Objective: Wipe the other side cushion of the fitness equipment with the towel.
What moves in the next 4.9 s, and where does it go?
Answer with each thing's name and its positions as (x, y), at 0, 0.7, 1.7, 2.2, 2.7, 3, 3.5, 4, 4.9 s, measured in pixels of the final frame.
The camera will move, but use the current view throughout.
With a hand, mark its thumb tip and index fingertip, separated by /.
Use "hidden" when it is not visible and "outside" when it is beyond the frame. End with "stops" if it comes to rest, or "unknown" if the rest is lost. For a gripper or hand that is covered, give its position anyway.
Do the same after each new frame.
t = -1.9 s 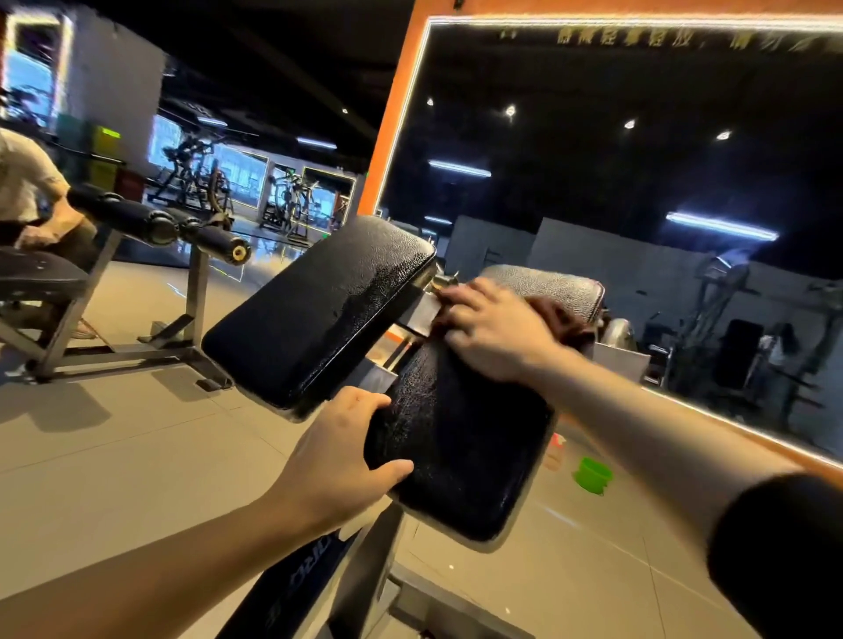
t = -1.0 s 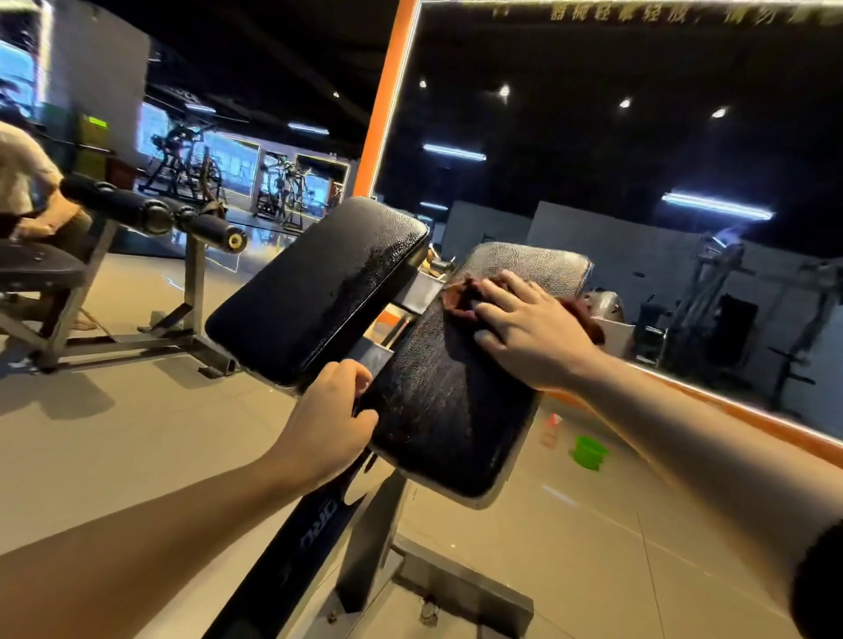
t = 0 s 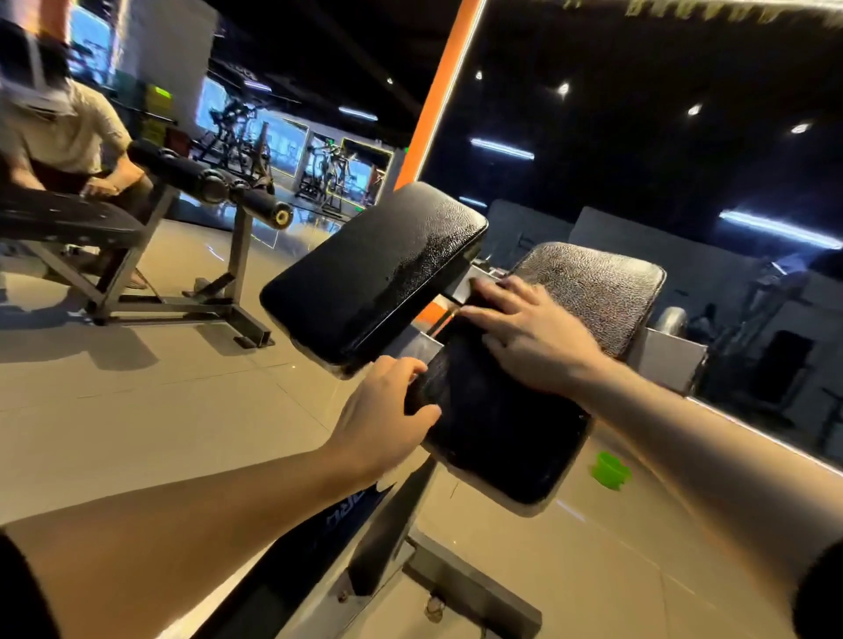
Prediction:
dark reddish-brown towel: (507, 314) (516, 292) (555, 248) (548, 295) (569, 312) (457, 411) (482, 374) (571, 272) (528, 289)
left hand: (438, 402)/(430, 368) (468, 416)/(473, 369) (466, 422)/(473, 374) (450, 419)/(445, 387) (443, 424)/(429, 390) (434, 423)/(429, 376) (439, 427)/(451, 360) (455, 422)/(516, 303) (454, 421)/(510, 338)
right hand: (482, 330)/(459, 307) (518, 297)/(495, 285) (556, 259)/(540, 248) (549, 308)/(523, 297) (573, 319)/(565, 309) (473, 442)/(456, 417) (490, 381)/(462, 353) (568, 279)/(558, 261) (529, 289)/(506, 276)

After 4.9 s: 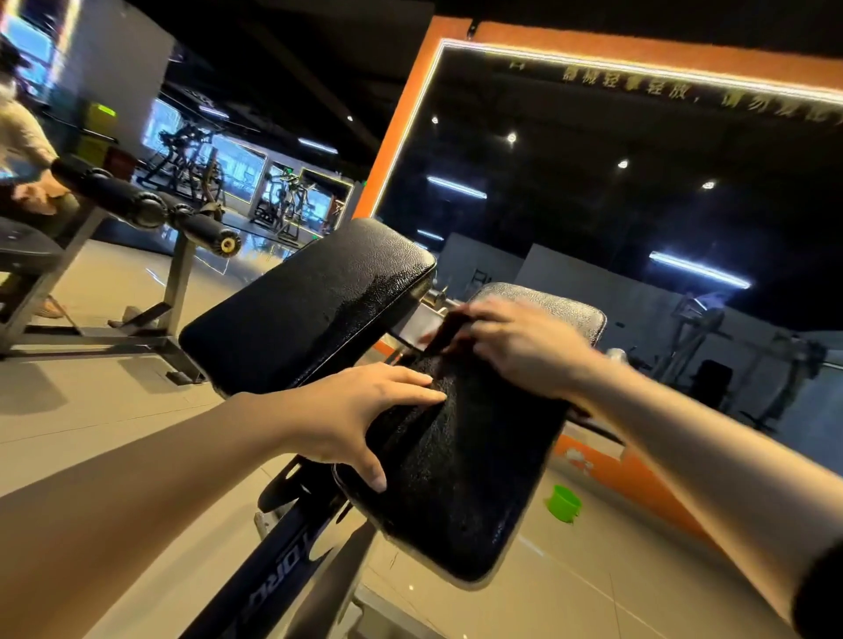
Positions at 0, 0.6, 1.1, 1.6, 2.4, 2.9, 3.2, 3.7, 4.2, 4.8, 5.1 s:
dark reddish-brown towel: (474, 332) (508, 290) (524, 311) (471, 348) (368, 461) (385, 487) (369, 489) (389, 484) (446, 416) (486, 293) (436, 318)
left hand: (394, 481)/(455, 386) (391, 482)/(454, 392) (393, 480)/(456, 389) (365, 491)/(378, 421) (308, 509)/(328, 479) (308, 521)/(346, 462) (314, 541)/(348, 486) (324, 525)/(355, 476) (404, 410)/(417, 361) (435, 407)/(448, 378) (433, 408)/(444, 377)
right hand: (475, 333)/(452, 318) (506, 306)/(500, 296) (527, 329)/(520, 311) (453, 367)/(459, 346) (366, 449)/(361, 428) (376, 467)/(369, 444) (377, 520)/(374, 468) (367, 494)/(357, 451) (402, 410)/(390, 382) (479, 301)/(480, 296) (433, 315)/(433, 310)

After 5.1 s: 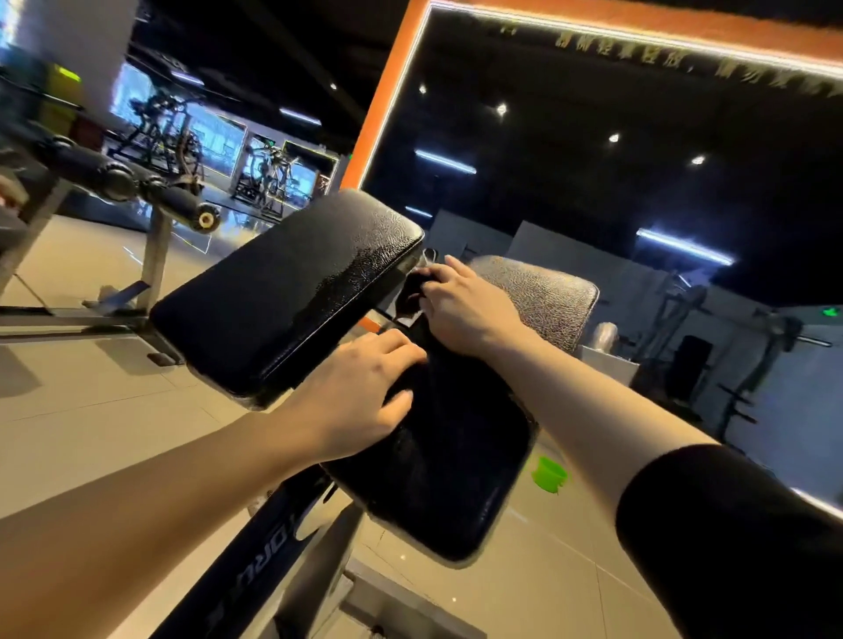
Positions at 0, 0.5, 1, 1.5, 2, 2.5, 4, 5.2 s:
dark reddish-brown towel: (424, 292) (526, 272) (480, 297) (370, 425) (344, 467) (381, 491) (447, 285) (441, 367)
left hand: (422, 384)/(433, 353) (425, 390)/(434, 363) (360, 436)/(365, 387) (340, 476)/(349, 415) (327, 481)/(330, 415) (342, 526)/(360, 417) (412, 381)/(413, 344) (373, 427)/(364, 371)
right hand: (422, 289)/(422, 285) (526, 281)/(526, 279) (470, 314)/(471, 292) (359, 423)/(353, 389) (341, 477)/(323, 439) (393, 495)/(380, 461) (446, 293)/(429, 284) (390, 359)/(390, 341)

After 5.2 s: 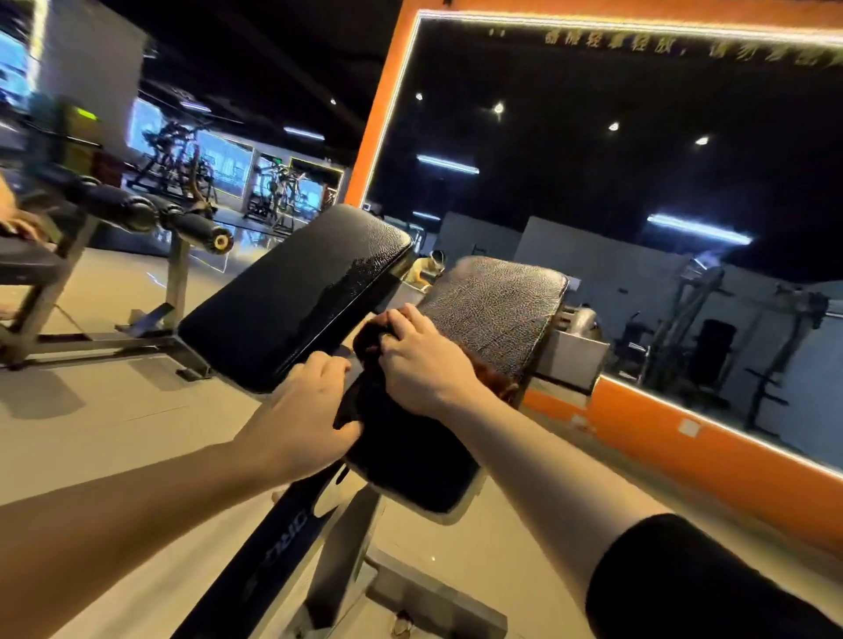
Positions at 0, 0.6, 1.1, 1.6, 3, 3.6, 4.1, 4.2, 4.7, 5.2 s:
dark reddish-brown towel: (428, 358) (431, 316) (360, 414) (418, 373) (420, 293) (396, 315) (474, 321) (477, 319) (436, 355) (324, 397)
left hand: (368, 412)/(359, 365) (330, 460)/(336, 402) (317, 468)/(329, 408) (343, 473)/(353, 399) (389, 385)/(387, 346) (338, 403)/(334, 374) (325, 416)/(344, 386) (335, 425)/(352, 393) (333, 419)/(348, 383) (279, 326)/(291, 338)
right hand: (381, 354)/(383, 339) (419, 332)/(428, 322) (348, 414)/(354, 391) (418, 373)/(413, 347) (421, 301)/(417, 301) (388, 330)/(395, 324) (472, 327)/(468, 310) (478, 324)/(482, 310) (432, 363)/(433, 334) (312, 363)/(302, 336)

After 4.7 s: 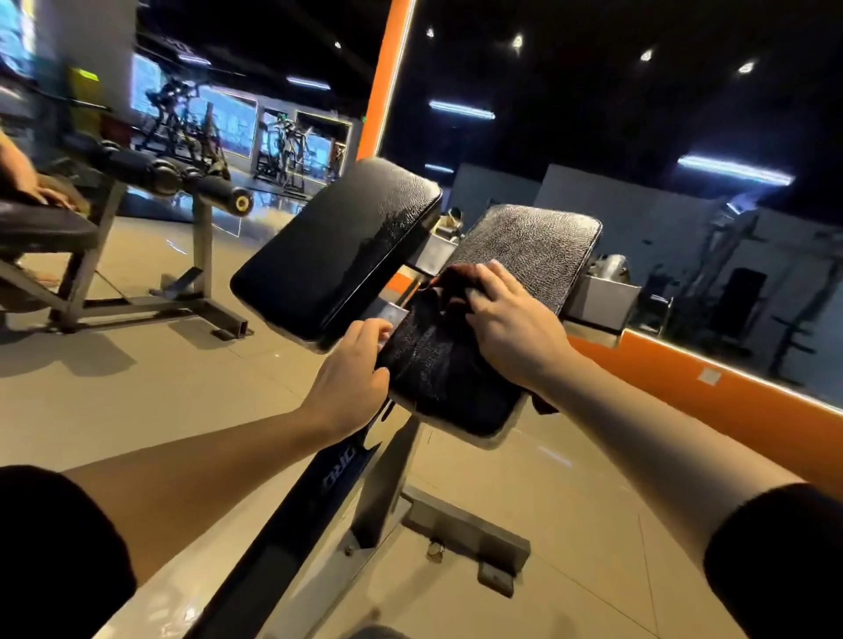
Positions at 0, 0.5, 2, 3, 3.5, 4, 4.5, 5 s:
dark reddish-brown towel: (474, 300) (379, 337) (455, 292) (570, 247) (575, 243) (497, 235) (579, 230) (514, 261)
left hand: (382, 360)/(394, 327) (334, 275)/(344, 286) (420, 220)/(424, 231) (598, 215)/(590, 204) (606, 217)/(600, 217) (521, 196)/(527, 199) (604, 229)/(604, 227) (544, 235)/(549, 216)
right hand: (471, 307)/(470, 280) (370, 306)/(357, 283) (517, 257)/(512, 230) (630, 210)/(593, 221) (627, 219)/(597, 224) (630, 228)/(619, 209) (638, 226)/(614, 212) (634, 235)/(626, 213)

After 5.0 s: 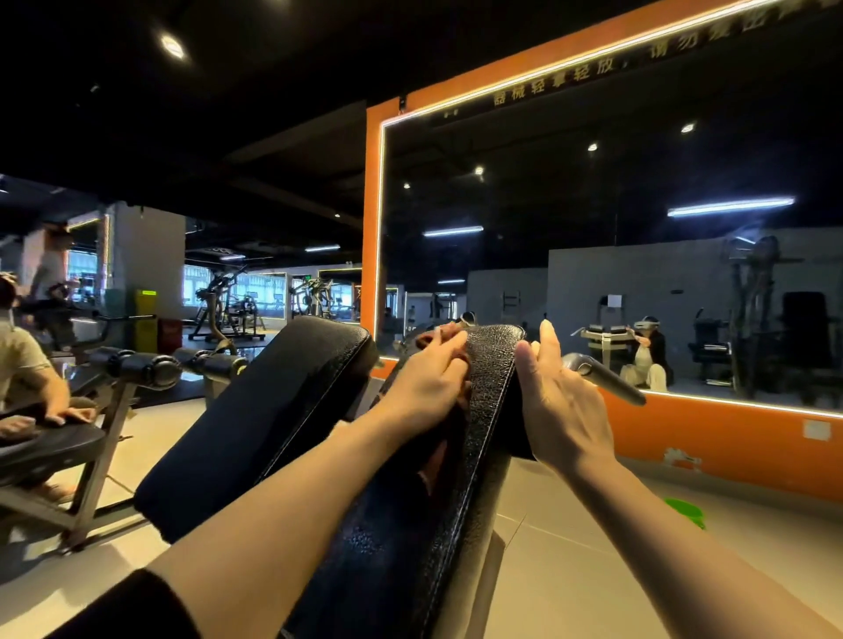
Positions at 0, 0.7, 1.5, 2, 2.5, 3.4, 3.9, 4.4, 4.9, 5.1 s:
dark reddish-brown towel: (439, 395) (415, 442) (442, 508) (361, 631) (320, 599) (425, 376) (455, 343) (393, 394) (413, 367) (490, 339)
left hand: (460, 359)/(467, 334) (422, 392)/(439, 347) (466, 534)/(490, 443) outside/(417, 533) (367, 594)/(375, 505) (467, 383)/(469, 339) (477, 344)/(492, 313) (421, 339)/(430, 326) (440, 333)/(450, 319) (496, 342)/(521, 317)
right hand: (529, 348)/(544, 311) (525, 351)/(539, 318) (513, 399)/(482, 420) (489, 446)/(499, 409) (476, 468)/(504, 420) (534, 353)/(525, 347) (532, 346)/(517, 355) (534, 349)/(518, 350) (531, 347)/(516, 354) (531, 346)/(511, 354)

